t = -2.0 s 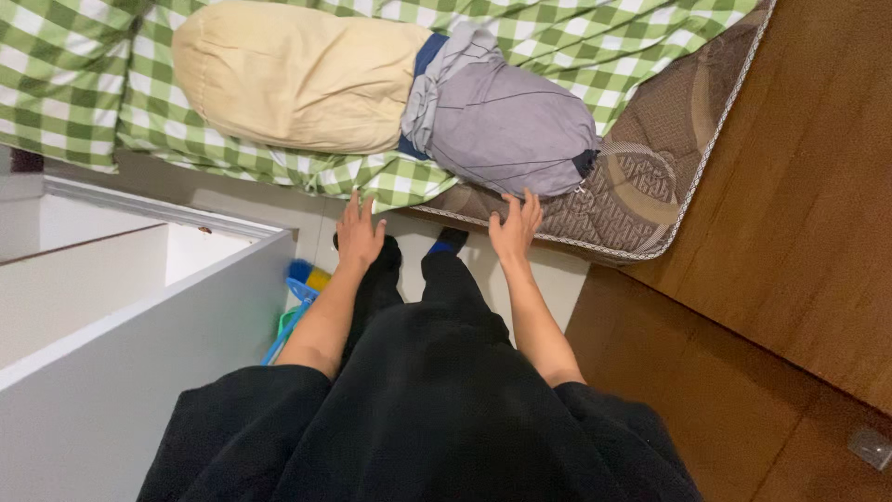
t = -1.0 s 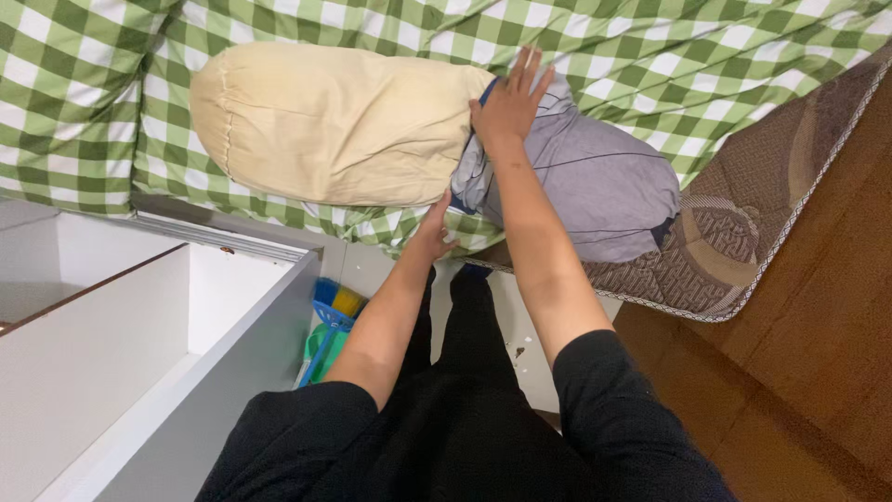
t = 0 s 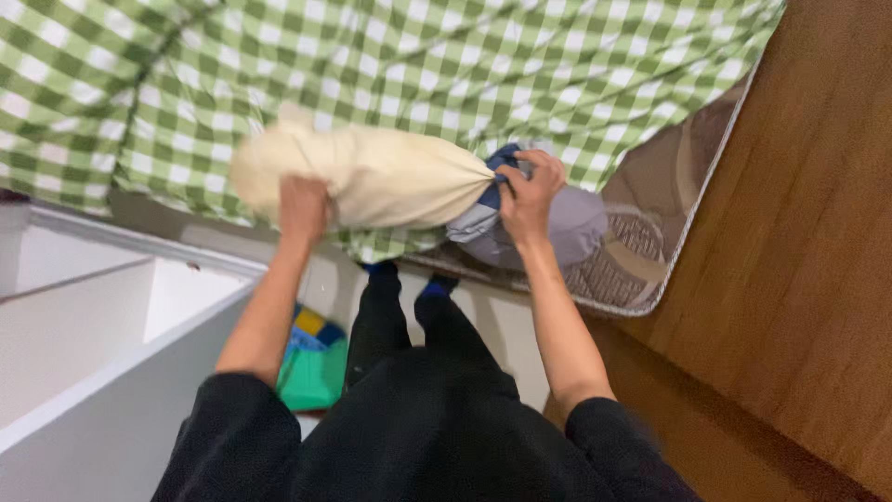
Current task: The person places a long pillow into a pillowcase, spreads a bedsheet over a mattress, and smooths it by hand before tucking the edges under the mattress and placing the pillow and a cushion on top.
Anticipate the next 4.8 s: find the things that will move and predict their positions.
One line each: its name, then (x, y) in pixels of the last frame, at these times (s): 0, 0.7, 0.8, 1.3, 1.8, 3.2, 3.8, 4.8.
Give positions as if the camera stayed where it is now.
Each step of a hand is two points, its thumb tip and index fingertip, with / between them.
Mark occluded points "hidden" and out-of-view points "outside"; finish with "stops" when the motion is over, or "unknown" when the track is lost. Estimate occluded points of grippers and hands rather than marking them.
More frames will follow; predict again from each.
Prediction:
long cream bolster pillow: (383, 179) (578, 301) (532, 300) (472, 297) (489, 300) (476, 296) (531, 225) (468, 341)
grey pillowcase with blue trim: (537, 216) (524, 55) (498, 68) (493, 115) (484, 123) (485, 127) hidden (560, 121)
left hand: (323, 200)/(326, 196) (594, 341)/(567, 338) (582, 377)/(556, 372) (436, 200)/(439, 173) (444, 196)/(438, 198) (457, 232)/(450, 226) (487, 252)/(482, 226) (522, 173)/(517, 149)
right hand: (500, 182)/(501, 172) (581, 75)/(576, 64) (514, 114)/(530, 113) (466, 198)/(456, 190) (472, 213)/(477, 189) (542, 192)/(548, 178) (605, 173)/(605, 163) (603, 152)/(595, 143)

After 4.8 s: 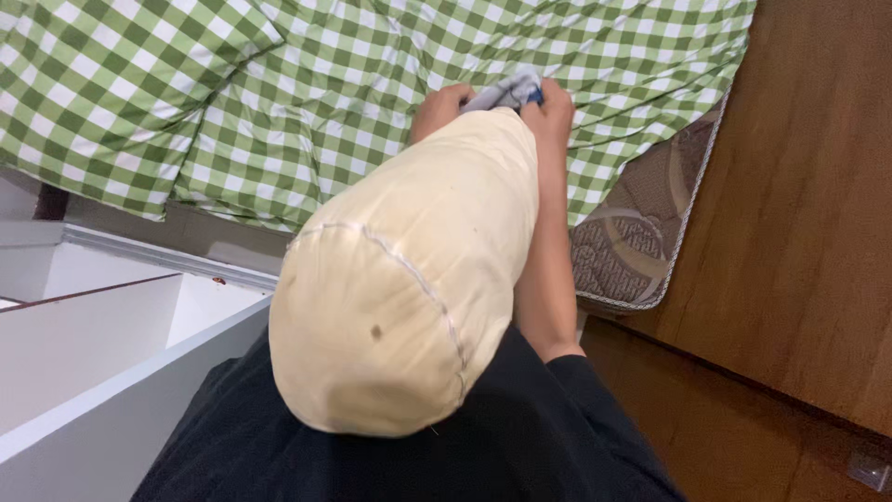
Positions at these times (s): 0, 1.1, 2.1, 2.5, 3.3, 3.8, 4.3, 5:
long cream bolster pillow: (425, 251) (438, 318) (469, 256) (447, 270) (484, 271) (487, 274) (472, 234) (477, 287)
grey pillowcase with blue trim: (505, 92) (504, 152) (520, 102) (486, 131) (476, 117) (487, 121) (538, 102) (577, 187)
left hand: (474, 131)/(470, 114) (520, 216)/(507, 198) (530, 165)/(531, 118) (481, 173)/(466, 145) (536, 180)/(542, 148) (539, 170)/(523, 129) (473, 168)/(459, 149) (521, 217)/(513, 197)
right hand: (531, 100)/(525, 94) (530, 219)/(542, 198) (550, 106)/(556, 93) (459, 169)/(464, 151) (531, 303)/(538, 292) (548, 147)/(551, 133) (577, 95)/(592, 103) (567, 260)/(581, 239)

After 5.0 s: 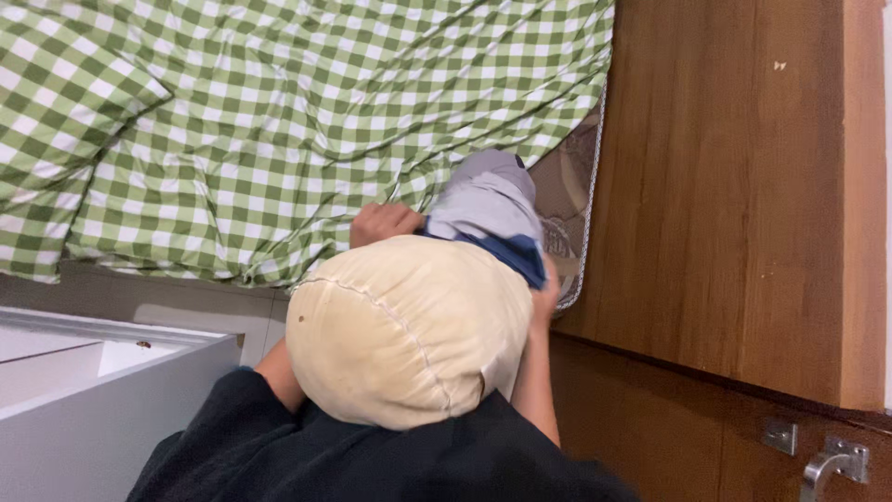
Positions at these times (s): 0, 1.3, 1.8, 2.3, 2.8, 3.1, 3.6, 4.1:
long cream bolster pillow: (415, 318) (431, 295) (459, 313) (454, 316) (464, 329) (452, 288) (431, 246) (425, 277)
grey pillowcase with blue trim: (488, 212) (485, 162) (509, 184) (504, 175) (513, 212) (497, 155) (409, 110) (422, 155)
left hand: (429, 239)/(418, 223) (436, 213)/(438, 198) (497, 258)/(497, 249) (517, 237)/(519, 220) (540, 290)/(545, 285) (515, 190)/(522, 183) (404, 159)/(408, 147) (415, 206)/(417, 185)
right hand: (503, 283)/(512, 261) (453, 197)/(451, 169) (533, 236)/(544, 229) (525, 219)/(527, 219) (540, 278)/(549, 258) (524, 185)/(538, 159) (448, 139)/(449, 117) (481, 210)/(486, 202)

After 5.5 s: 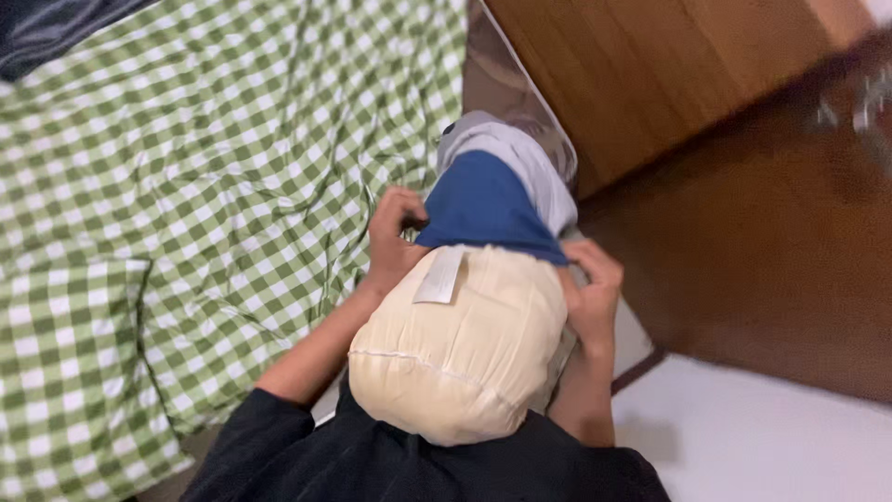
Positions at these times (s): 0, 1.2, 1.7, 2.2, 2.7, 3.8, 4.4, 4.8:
long cream bolster pillow: (467, 335) (491, 356) (502, 372) (550, 339) (561, 323) (541, 293) (588, 293) (614, 316)
grey pillowcase with blue trim: (495, 188) (542, 296) (551, 319) (576, 297) hidden (602, 311) (570, 355) (568, 274)
left hand: (447, 227)/(421, 216) (508, 276)/(510, 266) (500, 336)/(499, 336) (535, 305)/(534, 310) (528, 320)/(517, 318) (508, 291)/(500, 292) (552, 304)/(547, 306) (554, 293)/(552, 287)
right hand: (559, 260)/(562, 251) (582, 374)/(577, 377) (569, 371)/(578, 365) (611, 346)/(617, 338) (602, 349)/(611, 319) (601, 336)/(600, 328) (641, 338)/(637, 332) (656, 362)/(656, 345)

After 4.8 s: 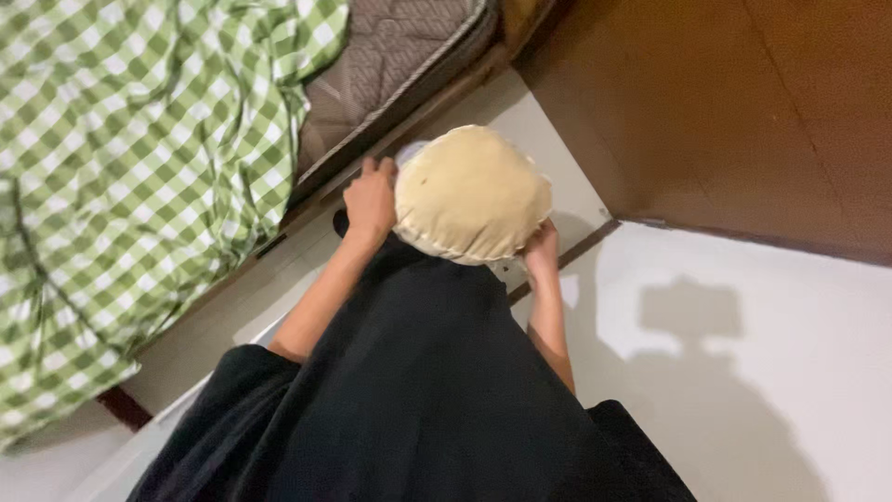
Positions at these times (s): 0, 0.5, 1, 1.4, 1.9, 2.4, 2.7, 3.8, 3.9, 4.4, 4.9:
long cream bolster pillow: (471, 192) (421, 190) (465, 190) (455, 181) (479, 132) (487, 108) (444, 204) (462, 238) (472, 227) (522, 156) (509, 202)
grey pillowcase with blue trim: (410, 153) (410, 253) (391, 178) (392, 160) (556, 110) (556, 82) (459, 153) (423, 205) (432, 197) (482, 210) (565, 189)
left hand: (393, 181)/(391, 174) (381, 198)/(373, 182) (406, 186)/(390, 193) (395, 163)/(378, 155) (422, 89)/(422, 64) (458, 65)/(451, 48) (408, 158)/(392, 134) (420, 216)/(408, 229) (429, 207)/(415, 222) (472, 149)/(461, 144) (455, 190)/(446, 189)
right hand: (526, 233)/(527, 214) (491, 202)/(493, 196) (516, 185)/(512, 166) (506, 169)/(507, 164) (567, 99)/(554, 93) (579, 106)/(574, 124) (516, 192)/(512, 175) (507, 235)/(503, 235) (516, 223)/(507, 226) (570, 151)/(564, 146) (570, 196)/(575, 191)

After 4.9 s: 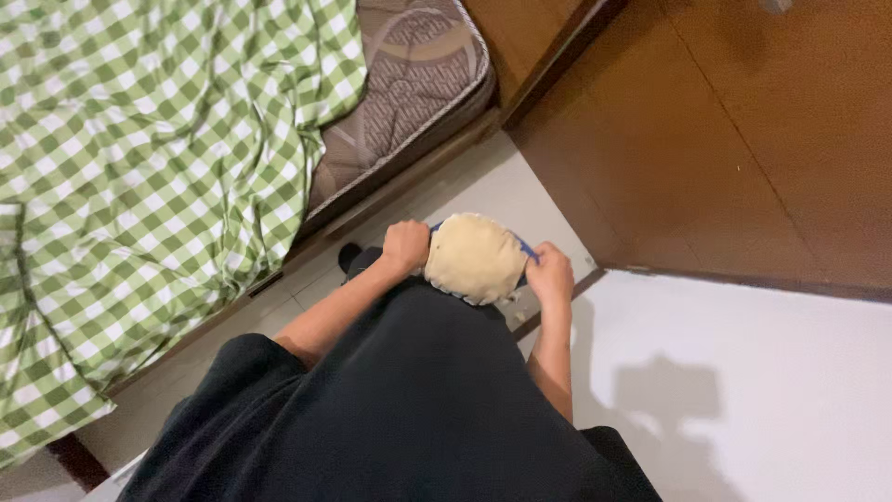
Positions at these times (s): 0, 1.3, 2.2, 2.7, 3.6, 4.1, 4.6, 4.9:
long cream bolster pillow: (474, 258) (433, 262) (496, 152) (398, 21) outside outside outside outside
grey pillowcase with blue trim: (525, 251) (470, 271) (510, 194) (436, 124) (400, 28) outside outside outside
left hand: (425, 243)/(418, 241) (389, 240)/(388, 239) (436, 146)/(431, 132) outside outside unknown
right hand: (529, 258)/(534, 253) (463, 294)/(463, 303) (580, 163)/(568, 172) outside/(553, 26) outside unknown

